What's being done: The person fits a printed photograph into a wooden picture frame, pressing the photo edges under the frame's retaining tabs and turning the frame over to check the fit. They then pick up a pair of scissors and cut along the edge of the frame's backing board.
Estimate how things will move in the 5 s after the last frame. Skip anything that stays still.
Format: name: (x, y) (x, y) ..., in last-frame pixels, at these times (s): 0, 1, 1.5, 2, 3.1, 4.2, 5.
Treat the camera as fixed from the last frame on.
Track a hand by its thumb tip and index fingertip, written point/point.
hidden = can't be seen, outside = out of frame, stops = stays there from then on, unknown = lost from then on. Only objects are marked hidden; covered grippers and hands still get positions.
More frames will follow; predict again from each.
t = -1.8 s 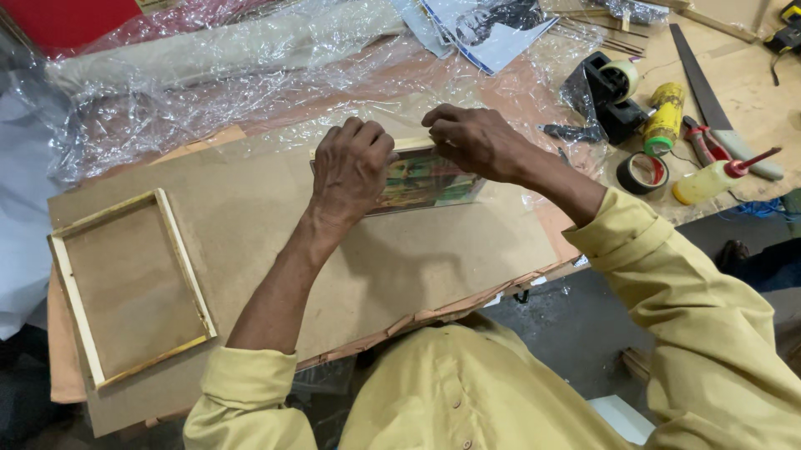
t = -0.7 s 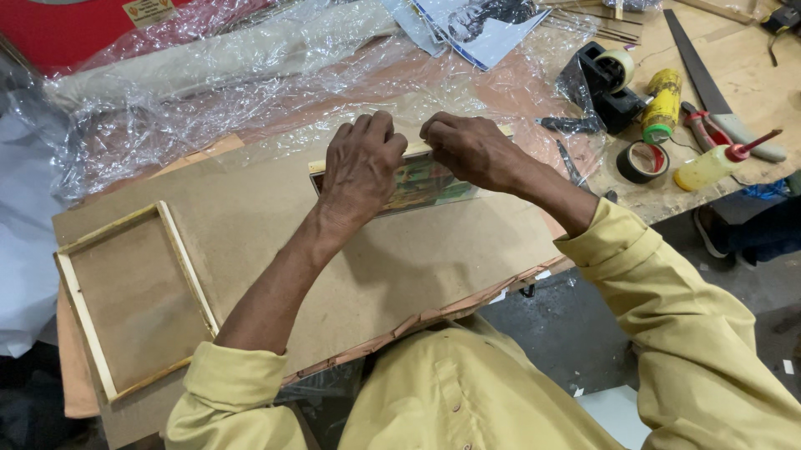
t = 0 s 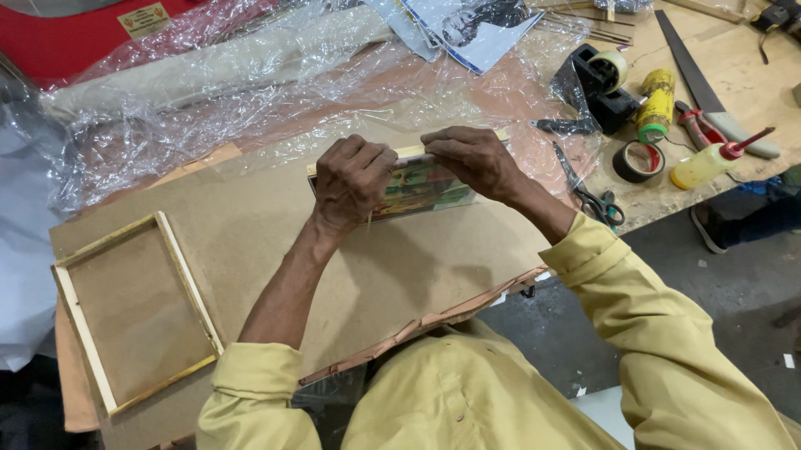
wooden frame with colourful printed picture: (405, 177) (402, 183) (409, 189) (407, 194) (407, 185) (407, 187) (417, 189)
left hand: (392, 165)/(389, 159) (392, 147)/(378, 166) (386, 163)/(383, 165) (398, 190)/(402, 159) (328, 189)/(298, 174) (371, 179)/(340, 161) (369, 167)/(338, 176)
right hand: (435, 161)/(430, 148) (424, 139)/(434, 146) (416, 162)/(415, 131) (416, 170)/(414, 150) (381, 169)/(369, 159) (373, 166)/(366, 157) (374, 160)/(385, 153)

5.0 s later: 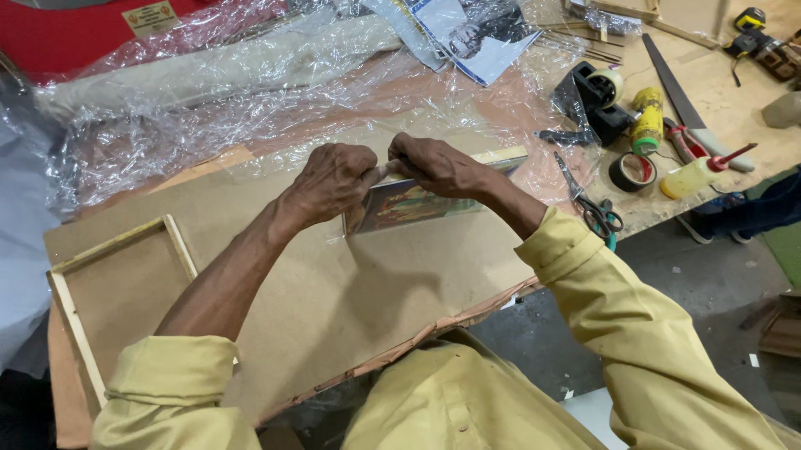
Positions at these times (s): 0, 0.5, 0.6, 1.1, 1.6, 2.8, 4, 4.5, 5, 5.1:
wooden frame with colourful printed picture: (432, 194) (424, 194) (425, 194) (428, 199) (423, 198) (422, 197) (419, 199) (420, 202) (409, 203) (409, 205)
left hand: (386, 172)/(354, 180) (370, 166)/(346, 180) (371, 168)/(355, 177) (372, 181)/(353, 187) (357, 196)/(321, 164) (346, 174)/(319, 185) (348, 175)/(334, 142) (377, 197)/(373, 171) (463, 196)/(461, 184) (466, 182)/(458, 184)
right hand: (391, 165)/(401, 158) (384, 159)/(399, 162) (387, 157)/(401, 161) (397, 195)/(388, 163) (368, 160)/(357, 122) (351, 168)/(353, 166) (360, 184)/(357, 158) (511, 166)/(511, 137) (499, 173)/(496, 170) (498, 170)/(497, 168)

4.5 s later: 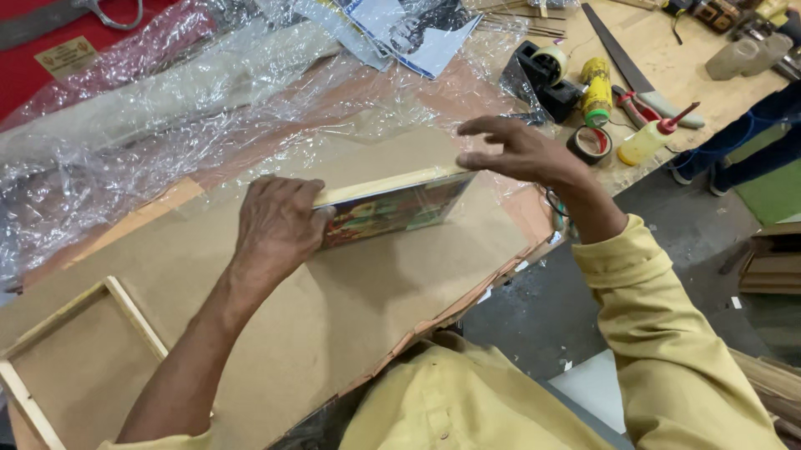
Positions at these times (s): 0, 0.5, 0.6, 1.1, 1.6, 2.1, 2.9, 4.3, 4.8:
left hand: (331, 212)/(322, 185) (419, 197)/(418, 183) (420, 182)/(415, 184) (425, 172)/(429, 166) (431, 160)/(418, 159) (434, 158)/(417, 165) (419, 159)/(403, 155) (448, 174)/(445, 169) (454, 163)/(447, 158)
right hand: (461, 160)/(459, 129) (452, 167)/(450, 164) (451, 165)/(450, 162) (451, 158)/(454, 159) (442, 169)/(442, 164) (445, 157)/(454, 163) (437, 178)/(440, 152) (474, 169)/(477, 166) (463, 163)/(458, 155)

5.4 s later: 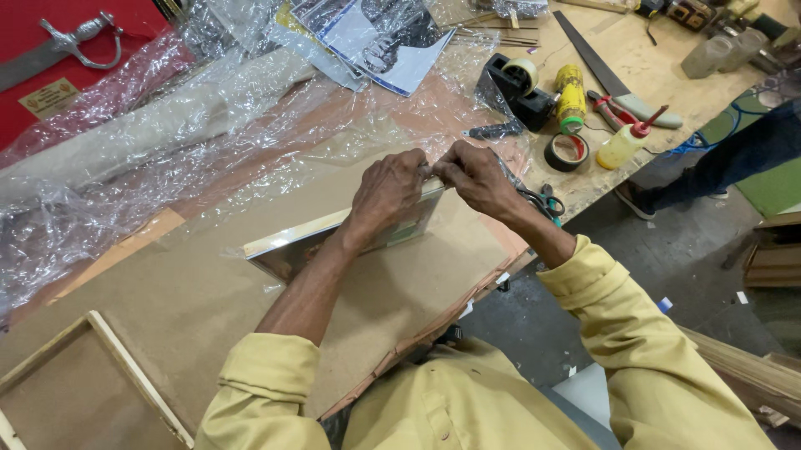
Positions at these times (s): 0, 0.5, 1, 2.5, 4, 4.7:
wooden frame with colourful printed picture: (347, 234) (348, 230) (344, 239) (357, 223) (334, 185) (336, 179)
left hand: (424, 171)/(417, 171) (428, 173)/(408, 185) (416, 183)/(410, 174) (296, 221)/(295, 203) (283, 199)/(246, 179) (313, 138)/(309, 141)
right hand: (439, 165)/(446, 169) (438, 166)/(441, 150) (434, 192)/(440, 168) (447, 183)/(448, 150) (376, 158)/(347, 96) (350, 120)/(343, 111)

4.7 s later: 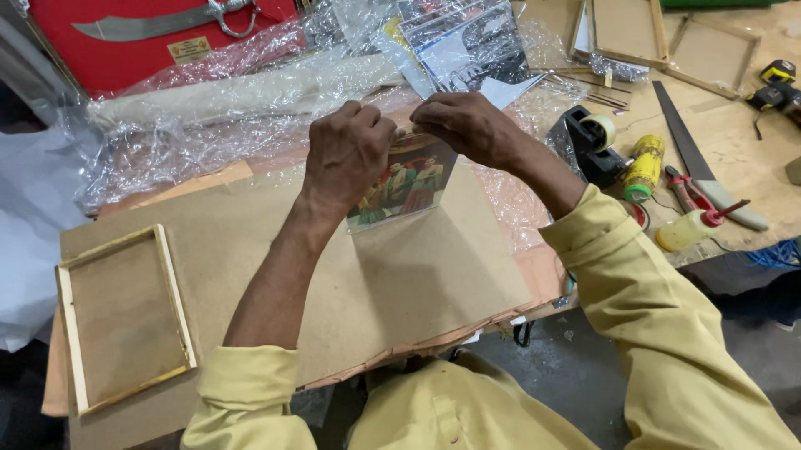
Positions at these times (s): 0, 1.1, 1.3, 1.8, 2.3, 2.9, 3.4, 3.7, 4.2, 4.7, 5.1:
left hand: (387, 137)/(383, 138) (398, 131)/(389, 139) (399, 130)/(387, 141) (395, 134)/(378, 142) (385, 112)/(375, 112) (360, 120)/(350, 156) (347, 153)/(336, 160) (348, 135)/(335, 139) (373, 157)/(340, 152) (371, 139)/(339, 161) (363, 127)/(353, 154)
right hand: (424, 129)/(420, 120) (427, 127)/(428, 120) (427, 119)/(427, 118) (415, 103)/(425, 110) (415, 150)/(420, 119) (378, 129)/(363, 88) (371, 151)/(372, 151) (371, 140)/(378, 139) (374, 139)/(383, 133) (376, 138)/(392, 137) (374, 142)/(406, 149)

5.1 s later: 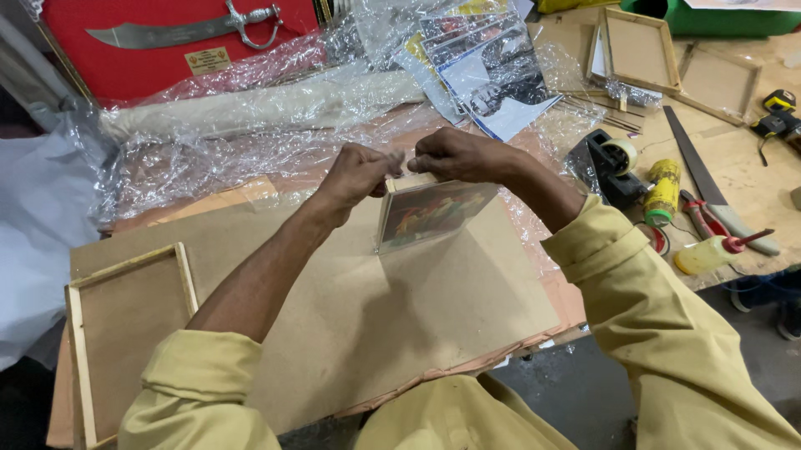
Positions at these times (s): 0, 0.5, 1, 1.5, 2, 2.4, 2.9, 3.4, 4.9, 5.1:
left hand: (398, 149)/(387, 175) (406, 166)/(385, 181) (387, 165)/(377, 175) (387, 174)/(375, 153) (390, 194)/(376, 182) (464, 172)/(458, 159) (481, 158)/(472, 163) (479, 146)/(469, 143) (503, 176)/(497, 163) (496, 185)/(486, 165)
right hand: (410, 164)/(439, 172) (411, 157)/(426, 163) (414, 176)/(408, 147) (415, 180)/(409, 155) (519, 122)/(516, 76) (506, 157)/(495, 116) (508, 125)/(501, 100) (498, 146)/(489, 125) (497, 162)/(509, 137) (473, 168)/(482, 137)

